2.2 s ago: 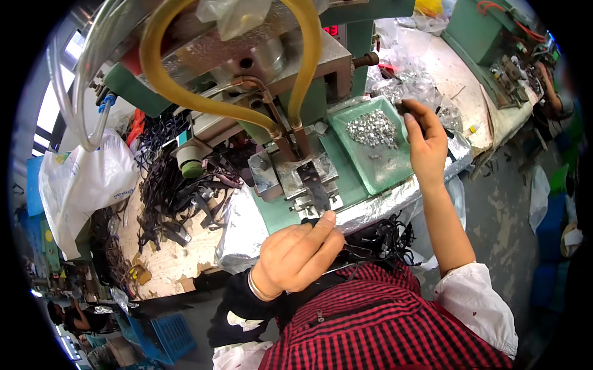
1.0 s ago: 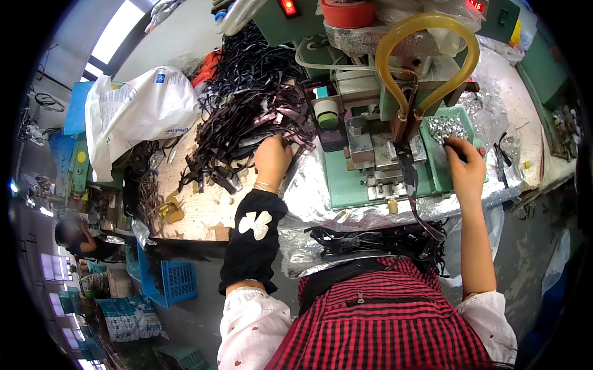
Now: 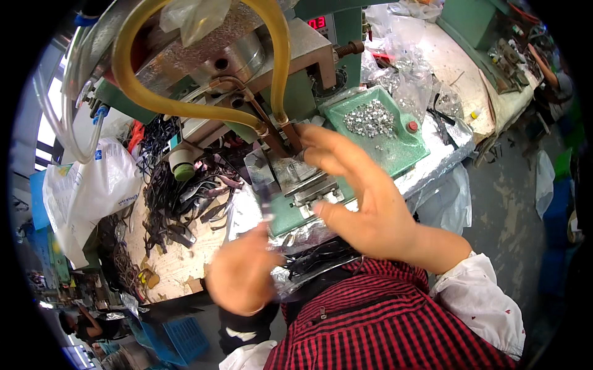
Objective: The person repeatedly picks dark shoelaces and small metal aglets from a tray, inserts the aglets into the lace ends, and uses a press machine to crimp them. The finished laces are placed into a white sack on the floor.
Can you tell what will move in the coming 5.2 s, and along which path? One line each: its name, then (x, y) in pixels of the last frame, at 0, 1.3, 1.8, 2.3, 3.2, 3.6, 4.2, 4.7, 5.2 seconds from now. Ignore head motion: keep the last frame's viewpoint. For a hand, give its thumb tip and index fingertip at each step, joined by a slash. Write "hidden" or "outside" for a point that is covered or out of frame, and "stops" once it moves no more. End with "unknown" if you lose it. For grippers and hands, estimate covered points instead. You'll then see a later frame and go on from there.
dark plastic strip: (266, 205) (336, 202) (336, 202) hidden hidden hidden hidden hidden hidden
dark plastic strip: hidden hidden (202, 206) (173, 172) (333, 191) (348, 196) (348, 196) (348, 196) hidden
left hand: (270, 240)/(266, 228) (218, 208)/(216, 204) (199, 211)/(196, 208) (189, 173)/(192, 170) (336, 223)/(334, 209) (228, 218)/(224, 216) (229, 218)/(225, 213) (225, 208)/(214, 210) (204, 193)/(187, 180)
right hand: (320, 197)/(310, 130) (375, 139)/(373, 129) (346, 145)/(341, 132) (305, 167)/(312, 115) (392, 150)/(395, 145) (379, 130)/(376, 122) (354, 139)/(349, 130) (303, 154)/(316, 111) (327, 180)/(322, 117)

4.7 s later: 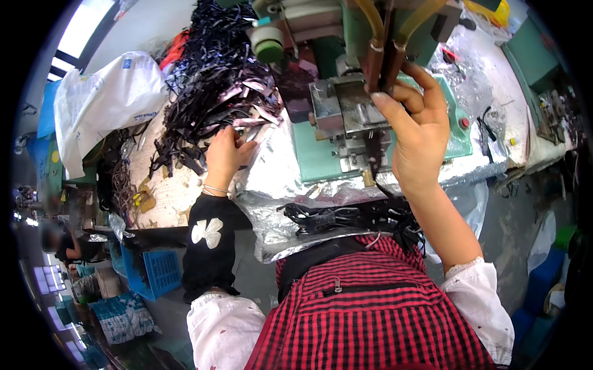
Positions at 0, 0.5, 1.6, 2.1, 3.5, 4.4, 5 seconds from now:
dark plastic strip: hidden (268, 71) (385, 152) (401, 162) hidden hidden hidden
dark plastic strip: hidden hidden hidden hidden (375, 139) (381, 158) (381, 158)
left hand: (250, 144)/(237, 143) (270, 95)/(256, 73) (389, 154)/(404, 172) (250, 162)/(247, 151) (380, 172)/(391, 162) (355, 199)/(370, 180) (250, 120)/(257, 106)
right hand: (380, 99)/(400, 66) (407, 129)/(406, 73) (433, 132)/(437, 128) (432, 116)/(432, 109) (418, 117)/(419, 85) (426, 120)/(432, 118) (439, 117)/(439, 108)

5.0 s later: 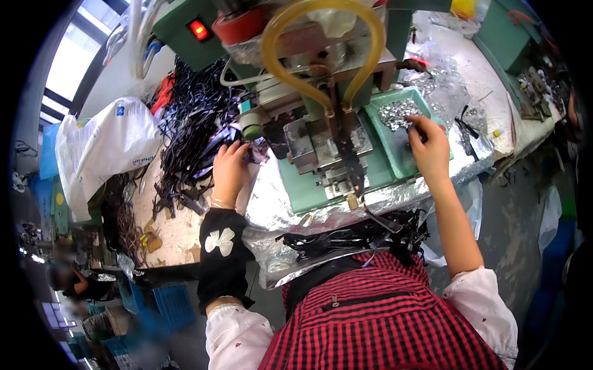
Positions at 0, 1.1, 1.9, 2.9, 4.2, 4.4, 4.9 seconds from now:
dark plastic strip: hidden (211, 185) (345, 187) (383, 181) hidden hidden hidden
left hand: (240, 159)/(245, 146) (267, 172)/(314, 176) (356, 164)/(366, 189) (230, 164)/(231, 151) (356, 188)/(365, 185) (356, 188)/(365, 184) (347, 217)/(358, 200)
right hand: (414, 130)/(413, 121) (358, 164)/(357, 109) (427, 136)/(428, 127) (435, 149)/(434, 142) (414, 149)/(409, 137) (432, 118)/(427, 105) (414, 148)/(416, 145)

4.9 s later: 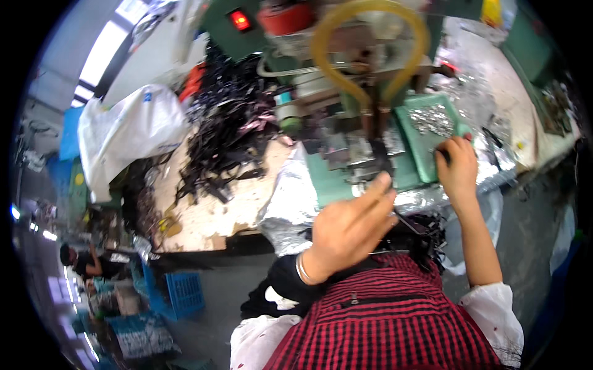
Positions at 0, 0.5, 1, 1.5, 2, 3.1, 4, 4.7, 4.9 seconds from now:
dark plastic strip: (385, 170) (383, 188) (383, 188) (383, 188) hidden hidden hidden hidden hidden
dark plastic strip: hidden hidden hidden (260, 125) (351, 156) (387, 185) (387, 185) hidden hidden
dark plastic strip: hidden hidden hidden hidden hidden hidden (255, 152) (381, 163) (380, 163)
left hand: (373, 216)/(386, 201) (242, 177)/(239, 166) (241, 173)/(246, 166) (277, 119)/(271, 112) (342, 173)/(345, 173) (275, 195)/(273, 186) (248, 151)/(245, 149) (387, 192)/(393, 188) (383, 191)/(390, 187)
right hand: (441, 153)/(443, 150) (443, 154)/(444, 150) (447, 148)/(447, 143) (374, 139)/(388, 110) (390, 152)/(387, 103) (448, 136)/(450, 130) (387, 132)/(396, 109) (465, 112)/(479, 88) (466, 137)/(470, 124)

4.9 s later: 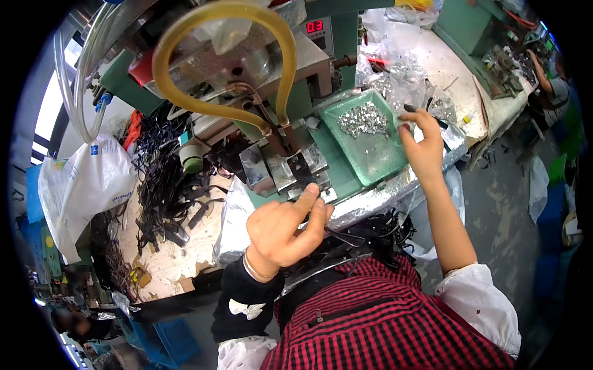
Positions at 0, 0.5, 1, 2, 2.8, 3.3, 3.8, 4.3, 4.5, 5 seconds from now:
dark plastic strip: (306, 181) (315, 200) (315, 200) hidden hidden hidden hidden hidden hidden hidden
dark plastic strip: hidden hidden hidden (267, 181) (311, 184) (315, 198) (315, 198) hidden hidden hidden
dark plastic strip: hidden hidden hidden hidden hidden hidden hidden (171, 177) (268, 178) (306, 181)
left hand: (318, 206)/(321, 202) (196, 272)/(186, 267) (194, 216)/(190, 214) (275, 200)/(271, 195) (322, 226)/(320, 210) (207, 190)/(206, 177) (197, 185)/(196, 183) (176, 168)/(179, 156) (262, 205)/(264, 198) (318, 203)/(322, 200)
right hand: (403, 129)/(404, 114) (390, 135)/(392, 128) (411, 150)/(411, 143) (308, 190)/(304, 124) (371, 152)/(375, 150) (368, 137)/(367, 130) (326, 140)/(321, 131) (295, 156)/(307, 117) (319, 187)/(306, 133) (391, 139)/(389, 130)

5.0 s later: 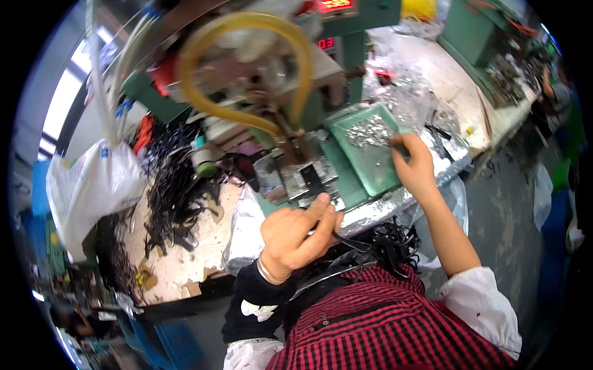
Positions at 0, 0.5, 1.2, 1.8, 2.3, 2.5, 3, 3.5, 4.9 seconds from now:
dark plastic strip: (318, 191) (324, 208) (324, 208) (324, 208) hidden hidden hidden hidden hidden
dark plastic strip: hidden hidden hidden (188, 205) (318, 190) (316, 191) (333, 206) (333, 206) hidden
left hand: (327, 212)/(332, 209) (260, 200)/(220, 181) (200, 202)/(199, 194) (180, 205)/(186, 196) (331, 211)/(335, 205) (326, 214)/(331, 209) (273, 259)/(269, 249) (204, 204)/(203, 199) (333, 214)/(332, 210)
right hand: (397, 152)/(395, 143) (381, 155)/(382, 152) (381, 171)/(379, 162) (308, 170)/(320, 127) (373, 161)/(365, 150) (393, 149)/(388, 138) (386, 155)/(386, 150) (391, 158)/(389, 151) (391, 153)/(389, 139)

